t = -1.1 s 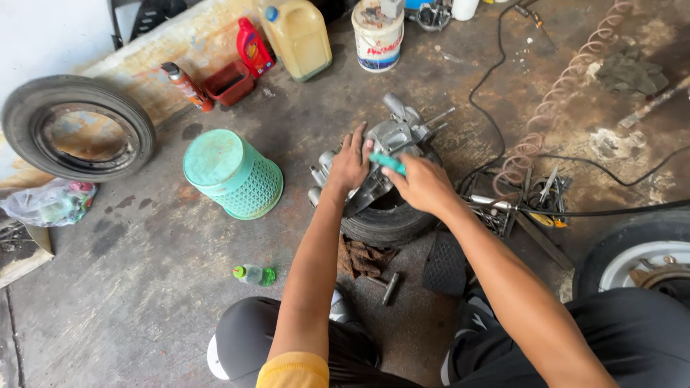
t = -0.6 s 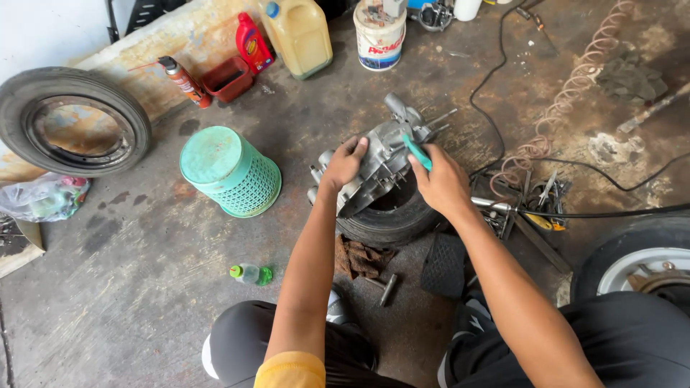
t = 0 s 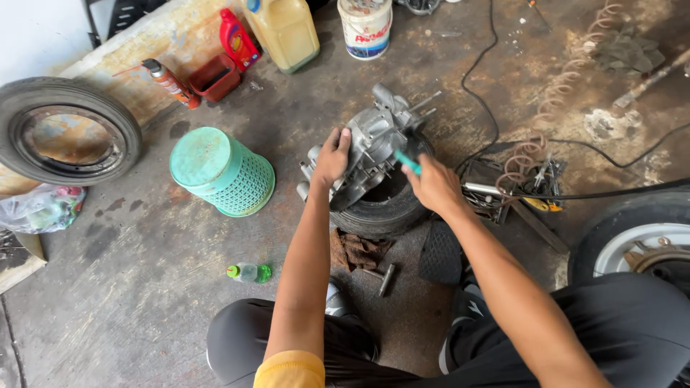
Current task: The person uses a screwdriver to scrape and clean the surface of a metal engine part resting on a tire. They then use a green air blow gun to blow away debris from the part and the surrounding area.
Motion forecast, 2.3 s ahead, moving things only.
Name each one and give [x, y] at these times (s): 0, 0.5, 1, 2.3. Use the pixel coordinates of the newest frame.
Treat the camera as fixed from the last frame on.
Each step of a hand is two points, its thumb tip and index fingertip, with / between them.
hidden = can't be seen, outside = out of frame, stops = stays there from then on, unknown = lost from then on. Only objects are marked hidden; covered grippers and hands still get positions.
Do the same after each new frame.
green air blow gun: [409, 163] [405, 166] [409, 132] [426, 171]
left hand: [349, 134]/[355, 139] [344, 134]/[349, 138] [345, 136]/[347, 137] [335, 131]/[338, 143]
right hand: [408, 180]/[417, 175] [404, 174]/[411, 166] [407, 145]/[416, 141] [428, 179]/[432, 165]

